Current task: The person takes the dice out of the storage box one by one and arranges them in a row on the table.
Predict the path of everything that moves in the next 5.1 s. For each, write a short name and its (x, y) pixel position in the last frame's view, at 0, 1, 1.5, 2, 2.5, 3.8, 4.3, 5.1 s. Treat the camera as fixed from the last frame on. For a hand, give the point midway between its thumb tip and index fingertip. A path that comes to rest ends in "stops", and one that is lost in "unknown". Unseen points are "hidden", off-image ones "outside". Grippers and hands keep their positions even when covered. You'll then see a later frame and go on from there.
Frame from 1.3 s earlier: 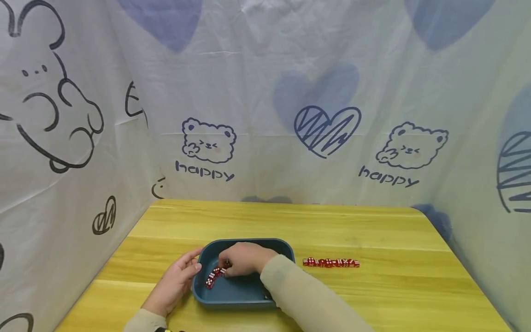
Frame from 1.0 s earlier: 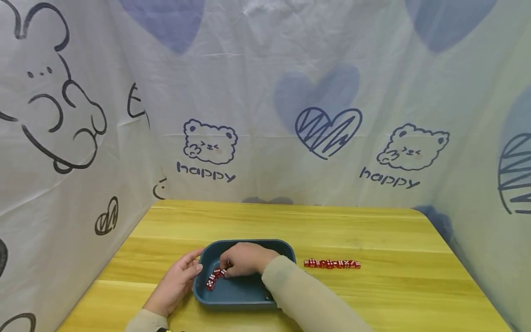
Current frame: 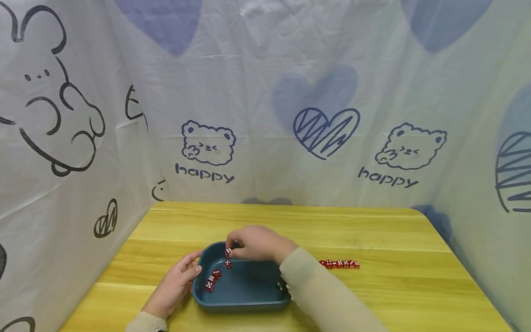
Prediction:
red die with white pips: (228, 252) (255, 242) (278, 239) (300, 238) (327, 243) (363, 260) (363, 264) hidden
right hand: (230, 250) (254, 239) (274, 237) (296, 237) (321, 240) (355, 258) (355, 261) (350, 256)

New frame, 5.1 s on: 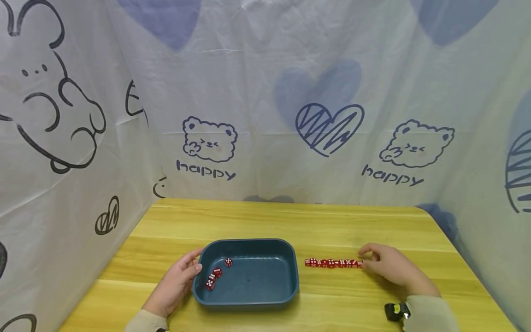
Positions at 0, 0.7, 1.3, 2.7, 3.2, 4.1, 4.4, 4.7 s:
right hand: (352, 255) (332, 246) (308, 245) (258, 234) (242, 240) (229, 258) (230, 262) (232, 265)

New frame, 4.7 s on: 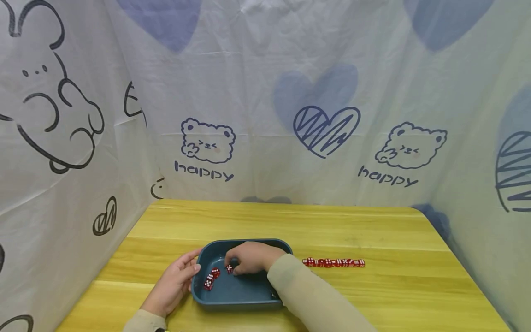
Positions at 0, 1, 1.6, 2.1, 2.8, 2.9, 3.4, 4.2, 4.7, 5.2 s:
red die with white pips: (229, 268) (228, 263) (233, 251) (242, 242) (278, 241) (284, 241) (316, 241) (354, 249) (366, 253) (368, 260)
right hand: (230, 265) (228, 259) (233, 247) (242, 238) (276, 236) (281, 237) (312, 237) (346, 243) (358, 248) (360, 255)

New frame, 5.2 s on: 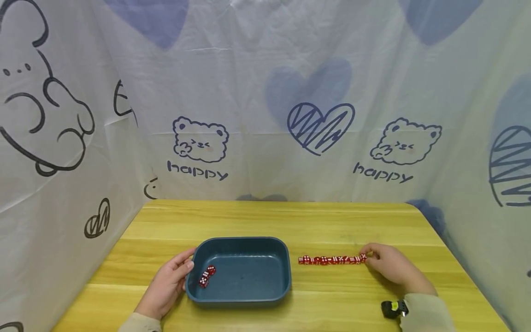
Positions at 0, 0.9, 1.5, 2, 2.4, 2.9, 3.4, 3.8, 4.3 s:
right hand: (356, 253) (354, 255) (350, 249) (342, 245) (329, 243) (311, 244) (296, 244) (283, 243) (267, 241)

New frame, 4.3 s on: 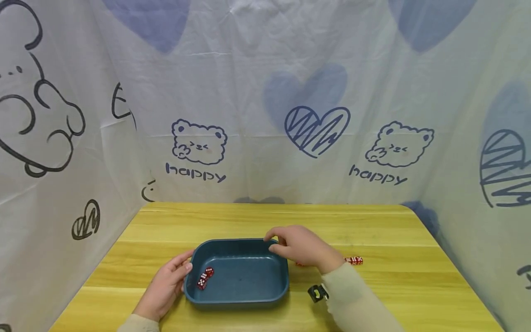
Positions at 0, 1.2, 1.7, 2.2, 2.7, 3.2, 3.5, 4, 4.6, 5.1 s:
red die with white pips: (210, 272) (210, 272) (210, 272) (210, 272) (214, 277) (215, 276) (215, 272) (217, 261) (228, 248) (245, 242)
right hand: (265, 242) (224, 246) (217, 261) (212, 266) (216, 271) (217, 270) (216, 267) (219, 257) (229, 244) (244, 238)

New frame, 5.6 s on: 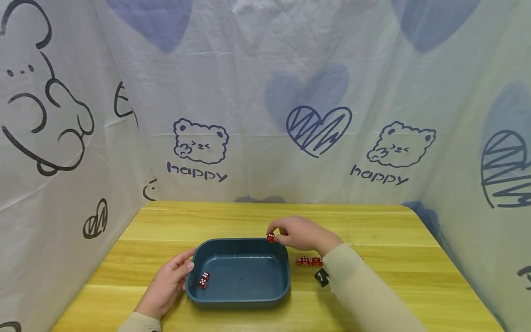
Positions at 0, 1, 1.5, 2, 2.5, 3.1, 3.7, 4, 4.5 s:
red die with white pips: (270, 237) (327, 241) (358, 248) (366, 258) (366, 260) (366, 260) hidden hidden hidden
right hand: (269, 234) (323, 236) (351, 242) (358, 253) (357, 254) (356, 254) (347, 248) (336, 244) (322, 242)

